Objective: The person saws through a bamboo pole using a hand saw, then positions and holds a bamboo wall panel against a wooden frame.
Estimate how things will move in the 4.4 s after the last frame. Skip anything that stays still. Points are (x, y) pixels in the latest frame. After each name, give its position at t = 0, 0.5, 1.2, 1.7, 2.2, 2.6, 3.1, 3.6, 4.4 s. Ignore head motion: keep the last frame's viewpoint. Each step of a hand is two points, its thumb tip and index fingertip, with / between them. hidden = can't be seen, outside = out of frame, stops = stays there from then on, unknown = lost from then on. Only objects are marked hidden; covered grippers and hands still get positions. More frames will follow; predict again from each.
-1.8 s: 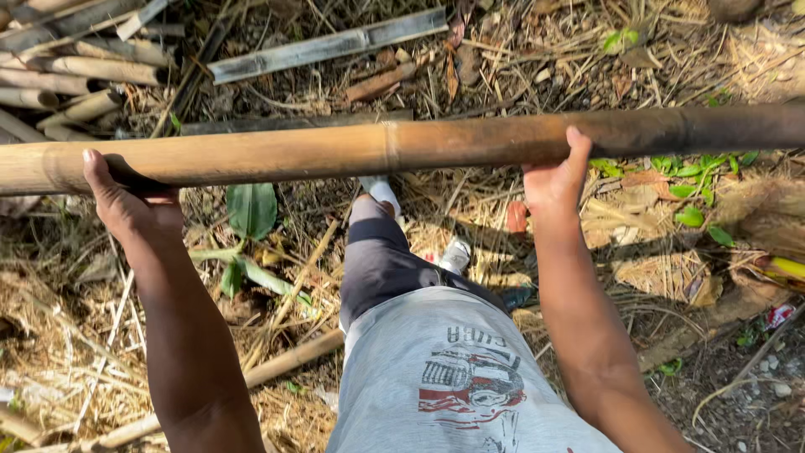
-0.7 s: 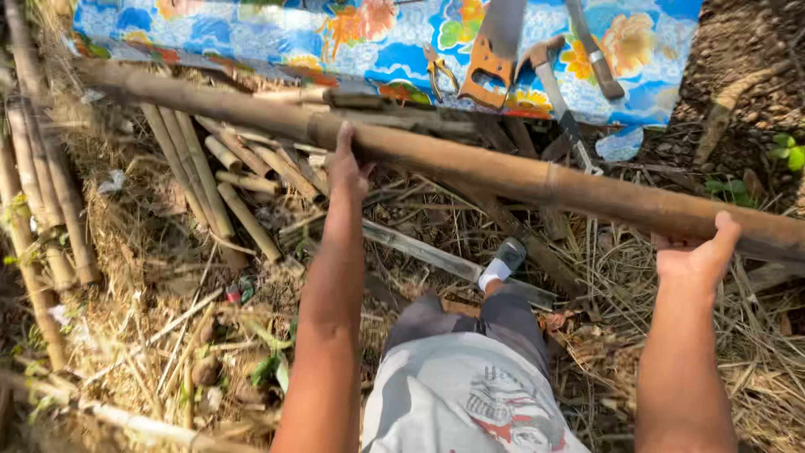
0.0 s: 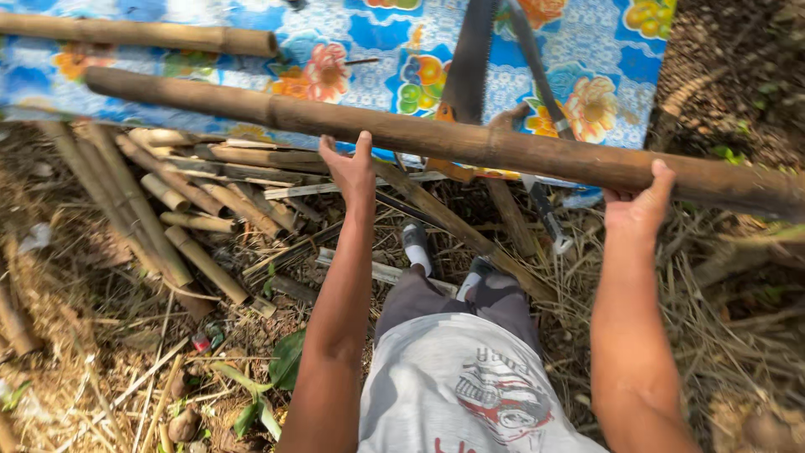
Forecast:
long bamboo pole: (491, 147) (471, 142) (490, 121) (462, 53) (428, 36) (411, 40) (405, 54) (426, 42) (568, 109)
claw hammer: (528, 179) (528, 179) (522, 170) (517, 164) (512, 77) (415, 7) (408, 4) stops
hand saw with orange handle: (467, 82) (467, 82) (467, 82) (467, 82) (467, 82) (467, 82) (465, 99) (599, 185) (782, 314)
left hand: (366, 136)/(335, 131) (577, 173)/(577, 134) (571, 157)/(556, 124) (542, 67)/(538, 22) (497, 46)/outside (475, 48)/(476, 24) (474, 47)/(472, 19) (484, 36)/(477, 8) (664, 145)/(647, 113)
right hand: (661, 163)/(648, 158) (606, 153)/(596, 148) (605, 158)/(592, 146) (527, 213)/(556, 198) (510, 122)/(525, 113) (410, 77)/(432, 51) (438, 171)/(443, 152) (574, 259)/(588, 259) (719, 361)/(725, 364)

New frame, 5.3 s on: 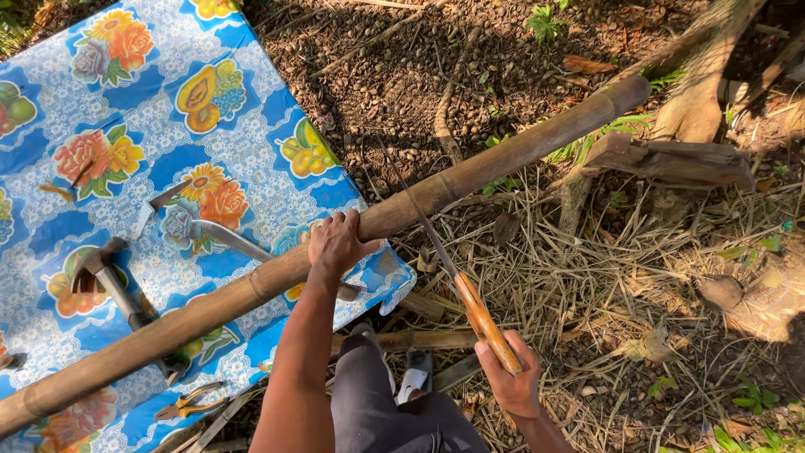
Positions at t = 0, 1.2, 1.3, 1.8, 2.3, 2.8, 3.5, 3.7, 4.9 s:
long bamboo pole: (302, 262) (327, 243) (328, 241) (301, 253) (319, 266) stops
hand saw with orange handle: (450, 267) (430, 243) (430, 238) (432, 228) (424, 241) (420, 248) (433, 276) (456, 301) (436, 275)
left hand: (382, 247)/(353, 223) (381, 239)/(355, 214) (381, 237)/(356, 213) (380, 235)/(353, 205) (401, 248)/(376, 224) (389, 218)/(363, 223) (390, 222)/(364, 225) (390, 223)/(365, 229) (385, 250)/(364, 223)
right hand: (482, 348)/(486, 352) (449, 312)/(458, 327) (450, 310)/(461, 326) (454, 292)/(461, 298) (458, 309)/(471, 324) (453, 315)/(467, 328) (479, 354)/(488, 357) (504, 385)/(517, 400) (473, 353)/(484, 360)

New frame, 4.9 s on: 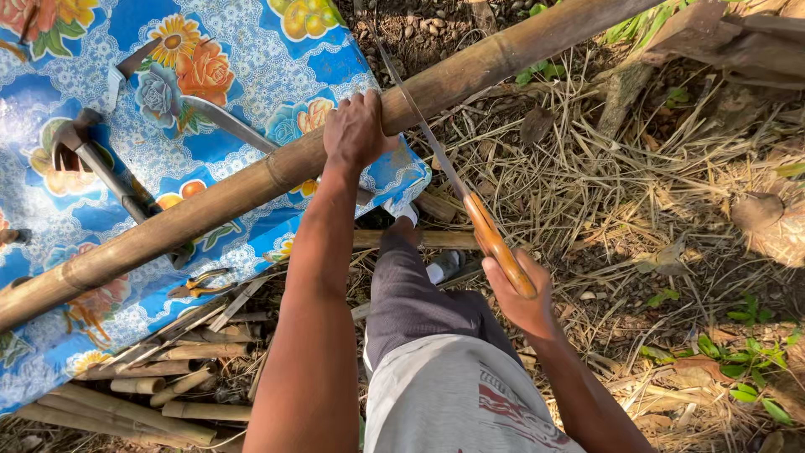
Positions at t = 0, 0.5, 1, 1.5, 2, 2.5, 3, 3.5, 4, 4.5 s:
hand saw with orange handle: (453, 176) (440, 154) (451, 162) (469, 191) (470, 205) (471, 216) (441, 152) (436, 146) (444, 154) (449, 172)
left hand: (394, 143)/(369, 107) (382, 130)/(369, 101) (378, 124)/(368, 90) (386, 132)/(367, 97) (379, 128)/(369, 103) (388, 141)/(367, 105) (388, 130)/(372, 93) (388, 130)/(375, 94) (394, 146)/(368, 105) (396, 144)/(372, 101)
right hand: (486, 265)/(496, 272) (477, 239)/(486, 249) (498, 256)/(501, 262) (511, 288)/(517, 275) (521, 315)/(524, 301) (516, 327)/(520, 307) (472, 237)/(476, 237) (472, 231)/(483, 242) (475, 243)/(482, 248) (480, 258)/(487, 256)

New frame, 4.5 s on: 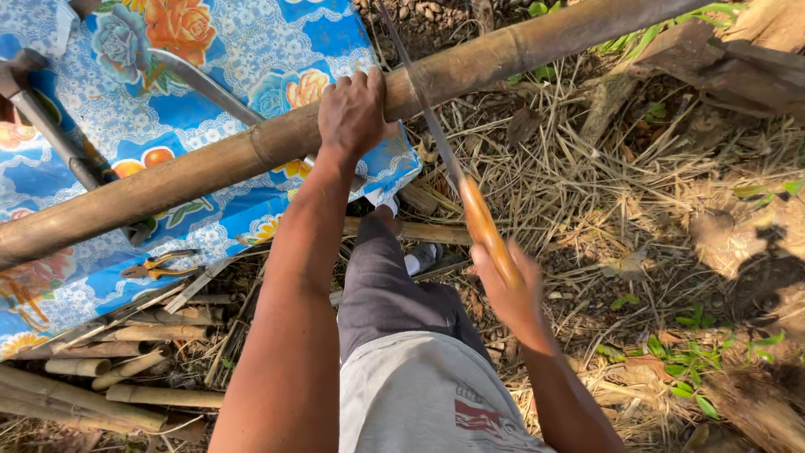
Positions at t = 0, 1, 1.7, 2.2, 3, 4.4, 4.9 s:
long bamboo pole: (304, 131) (304, 125) (302, 131) (302, 127) (293, 138) stops
hand saw with orange handle: (450, 161) (482, 222) (482, 232) (484, 229) (445, 163) (432, 174) (423, 144)
left hand: (392, 125)/(371, 75) (393, 115)/(370, 74) (391, 120)/(370, 73) (391, 119)/(369, 67) (384, 126)/(363, 85) (385, 138)/(363, 88) (385, 138)/(361, 98)
right hand: (477, 254)/(483, 251) (516, 331)/(516, 324) (517, 349)/(522, 328) (516, 345)/(517, 328) (476, 246)/(484, 254) (454, 261)/(469, 276) (441, 230)/(459, 245)

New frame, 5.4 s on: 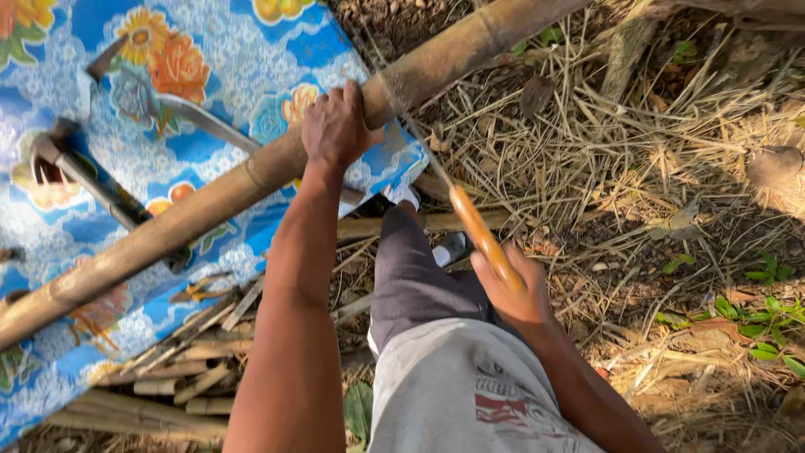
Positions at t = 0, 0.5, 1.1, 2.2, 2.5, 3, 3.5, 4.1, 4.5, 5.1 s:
hand saw with orange handle: (440, 170) (441, 159) (424, 148) (423, 129) (491, 240) (486, 238) (453, 181) (450, 178) (426, 142) (423, 150)
left hand: (379, 132)/(351, 90) (375, 121)/(349, 73) (375, 126)/(347, 81) (378, 117)/(353, 78) (376, 127)/(346, 82) (379, 126)/(349, 80) (378, 126)/(350, 81) (377, 124)/(347, 77) (379, 130)/(351, 90) (376, 130)/(345, 85)
right hand: (477, 261)/(492, 273) (479, 250)/(496, 262) (457, 235)/(474, 245) (458, 216)/(471, 222) (543, 354)/(544, 329) (533, 347)/(537, 329) (497, 284)/(500, 271) (495, 282)/(498, 271) (461, 228)/(480, 239) (470, 244)/(487, 252)

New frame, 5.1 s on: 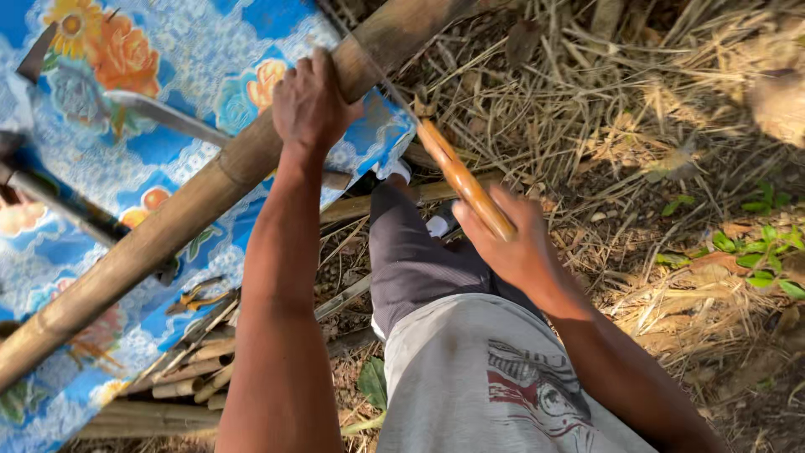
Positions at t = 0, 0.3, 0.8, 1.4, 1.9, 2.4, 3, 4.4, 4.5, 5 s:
long bamboo pole: (264, 140) (265, 131) (266, 130) (268, 132) (268, 126) (264, 131) (263, 129) (275, 128) (274, 126) (270, 134)
hand saw with orange handle: (415, 117) (495, 208) (510, 221) (507, 220) (506, 217) (493, 199) (506, 210) (479, 187) (490, 198) (470, 177)
right hand: (474, 217)/(492, 224) (553, 315)/(557, 293) (542, 301)/(548, 289) (563, 325)/(568, 313) (567, 336)/(574, 309) (557, 322)/(565, 299) (574, 332)/(588, 305) (535, 298)/(535, 279) (551, 312)/(552, 285) (532, 287)/(534, 271)

